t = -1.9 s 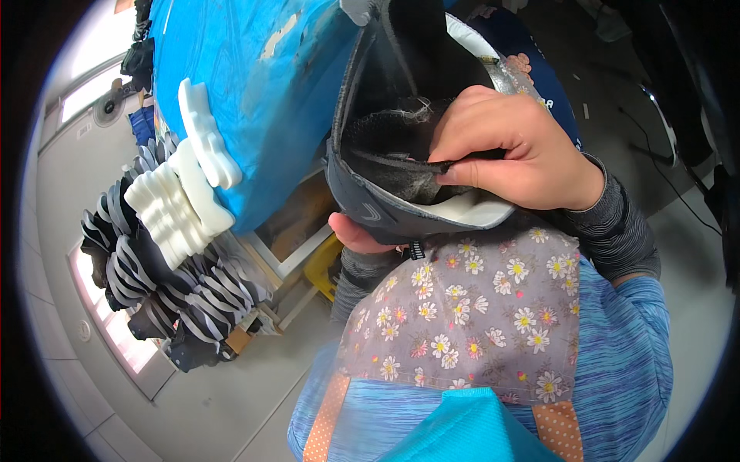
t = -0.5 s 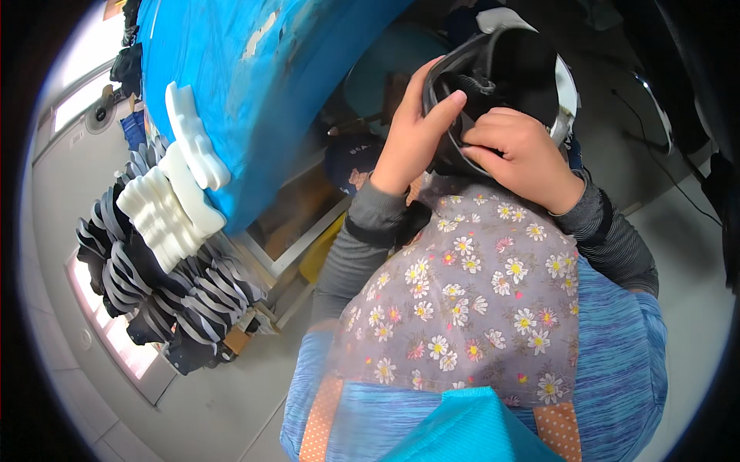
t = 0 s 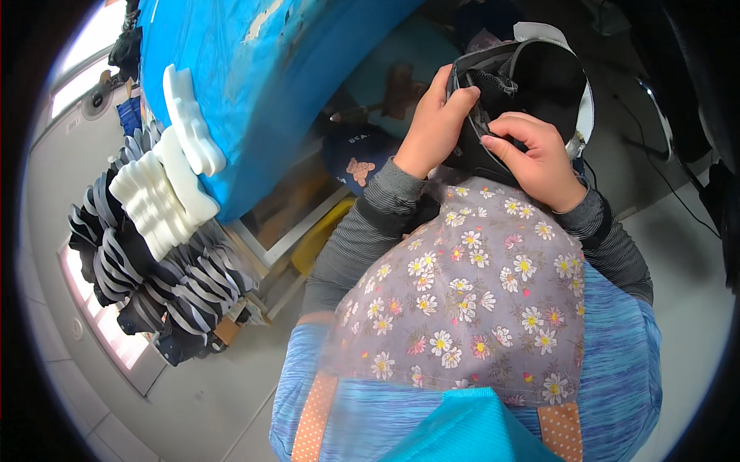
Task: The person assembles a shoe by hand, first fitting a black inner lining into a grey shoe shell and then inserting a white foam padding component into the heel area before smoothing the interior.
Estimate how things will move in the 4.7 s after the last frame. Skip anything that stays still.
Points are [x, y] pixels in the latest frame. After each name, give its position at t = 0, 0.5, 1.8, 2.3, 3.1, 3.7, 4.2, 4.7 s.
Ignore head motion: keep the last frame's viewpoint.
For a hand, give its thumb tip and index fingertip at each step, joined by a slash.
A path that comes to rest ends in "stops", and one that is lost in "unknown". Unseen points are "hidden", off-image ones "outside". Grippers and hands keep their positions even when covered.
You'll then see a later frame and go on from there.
grey shoe upper with black lining: [518, 102] [515, 100] [491, 124] [484, 145] [477, 151] [473, 153] [470, 150] [466, 153]
left hand: [472, 90]/[473, 75] [463, 87]/[467, 80] [423, 153]/[410, 87] [427, 143]/[418, 96] [434, 148]/[420, 111] [425, 147]/[429, 113] [428, 127]/[430, 101] [431, 137]/[436, 114]
right hand: [485, 142]/[489, 136] [483, 148]/[480, 135] [452, 154]/[450, 147] [435, 125]/[442, 110] [444, 126]/[462, 115] [454, 132]/[464, 131] [454, 130]/[471, 117] [460, 125]/[473, 119]

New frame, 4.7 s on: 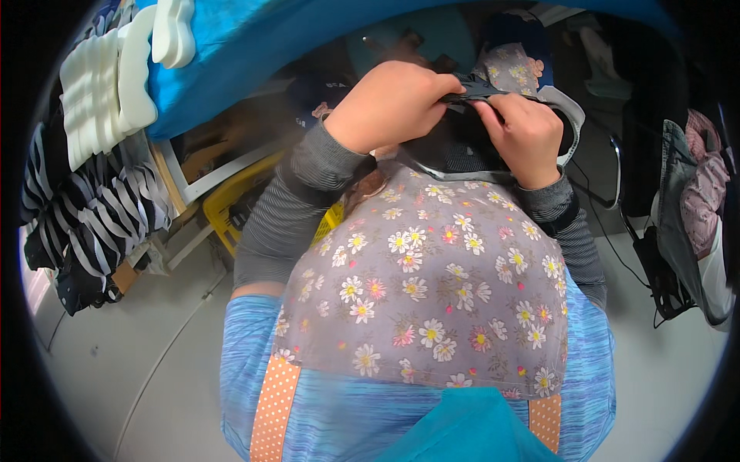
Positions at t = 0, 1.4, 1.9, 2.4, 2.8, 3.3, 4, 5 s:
grey shoe upper with black lining: [474, 133] [467, 124] [474, 117] [472, 106] [481, 95] [502, 77] [481, 30] [474, 100]
left hand: [447, 104]/[462, 86] [453, 92]/[456, 68] [436, 93]/[454, 71] [450, 89]/[436, 67] [446, 82]/[450, 61] [485, 29]/[462, 33] [506, 135]/[496, 122] [396, 130]/[376, 120]
right hand: [478, 105]/[493, 106] [477, 94]/[486, 88] [506, 96]/[509, 89] [484, 71]/[507, 69] [528, 53]/[538, 51] [538, 42]/[561, 53] [578, 94]/[578, 54] [578, 151]/[565, 109]

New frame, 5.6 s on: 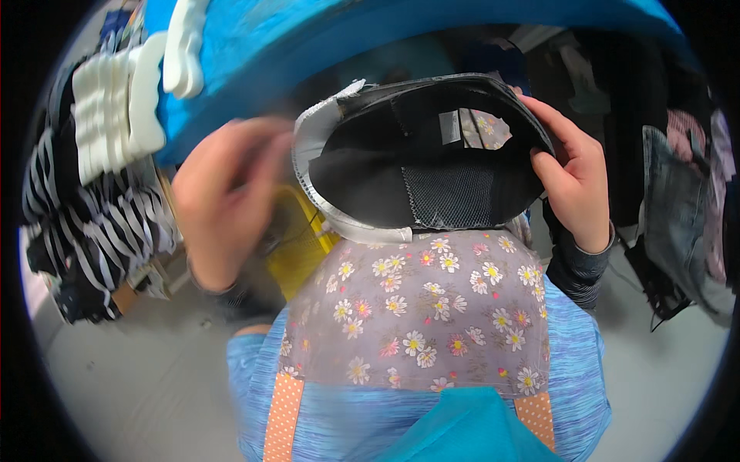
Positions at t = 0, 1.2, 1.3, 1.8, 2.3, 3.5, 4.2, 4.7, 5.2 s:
grey shoe upper with black lining: [419, 156] [400, 153] [400, 158] [418, 171] [425, 173] [420, 164] stops
left hand: [296, 150]/[289, 130] [469, 193]/[466, 188] [462, 195]/[459, 191] [455, 146]/[441, 143] [453, 133]/[437, 133] [440, 153]/[425, 156] [411, 143]/[396, 144] [413, 126]/[400, 126] [414, 125]/[401, 122]
right hand: [541, 153]/[523, 102] [500, 141]/[480, 115] [501, 146]/[477, 119] [483, 148]/[471, 112] [483, 144]/[458, 110] [455, 126]/[451, 110] [471, 117]/[461, 106] [477, 126]/[468, 112] [448, 124]/[450, 113]

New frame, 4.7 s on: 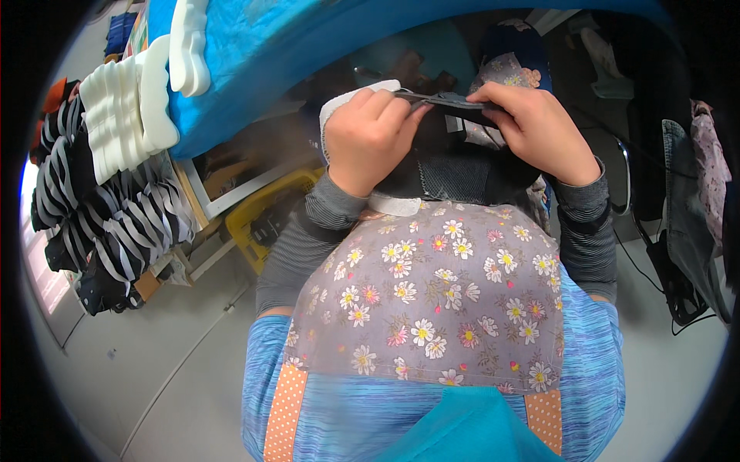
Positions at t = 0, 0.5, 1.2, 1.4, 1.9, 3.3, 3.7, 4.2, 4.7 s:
grey shoe upper with black lining: [434, 148] [433, 146] [441, 139] [450, 145] [433, 122] [215, 195] [239, 225] [329, 251] [321, 234]
left hand: [420, 112]/[406, 112] [422, 111]/[407, 108] [387, 95]/[364, 98] [408, 104]/[382, 105] [365, 105]/[352, 102] [277, 76]/[296, 52] [321, 74]/[307, 50] [312, 75]/[309, 55] [219, 88]/[259, 57]
right hand: [487, 110]/[477, 96] [457, 109]/[458, 97] [488, 109]/[484, 99] [465, 104]/[475, 92] [474, 99]/[484, 87] [343, 90]/[373, 49] [361, 74]/[392, 44] [358, 123]/[387, 58] [369, 146]/[375, 80]

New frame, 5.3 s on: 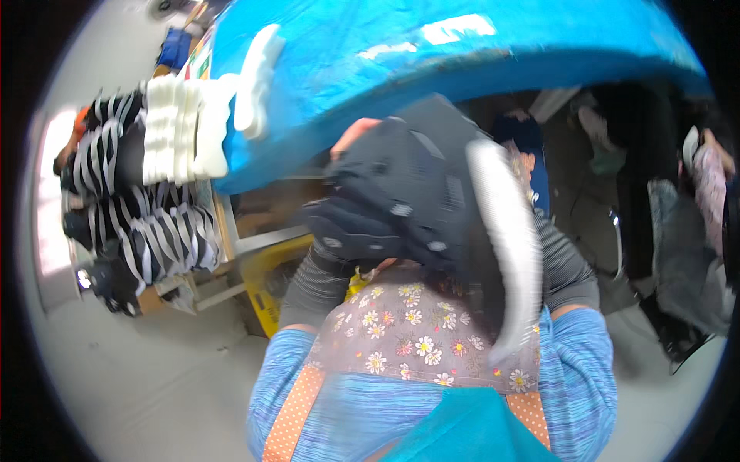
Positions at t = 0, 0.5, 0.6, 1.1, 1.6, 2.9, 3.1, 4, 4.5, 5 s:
grey shoe upper with black lining: [428, 208] [510, 190] [507, 196] [462, 215] [489, 210] [454, 241] [449, 239] [472, 231] [480, 229] [471, 233]
left hand: [393, 148]/[395, 126] [438, 166]/[446, 146] [438, 178]/[442, 161] [419, 190]/[395, 182] [447, 243]/[424, 236] [405, 253]/[397, 248] [406, 254]/[396, 250] [408, 248]/[406, 228] [410, 245]/[408, 235] [411, 244]/[406, 237]
right hand: [394, 162]/[403, 122] [433, 143]/[432, 125] [458, 127]/[452, 108] [466, 141]/[451, 103] [463, 110]/[443, 121] [436, 238]/[419, 227] [425, 238]/[413, 230] [456, 211]/[449, 199] [477, 196]/[472, 188] [454, 228]/[437, 217]

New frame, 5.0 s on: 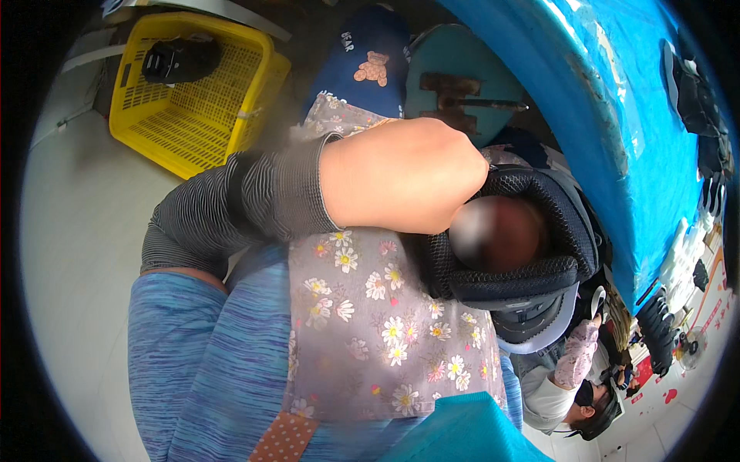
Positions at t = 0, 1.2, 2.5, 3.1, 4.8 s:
grey shoe upper with black lining: [518, 256] [514, 254] [549, 279] [551, 298] [551, 323]
left hand: [444, 195]/[439, 178] [460, 206]/[435, 178] [555, 265]/[507, 231] [477, 274]/[467, 238] [549, 245]/[527, 206]
right hand: [477, 208]/[487, 192] [496, 178]/[509, 147] [586, 220]/[568, 214] [567, 207]/[556, 200] [553, 231]/[554, 212]

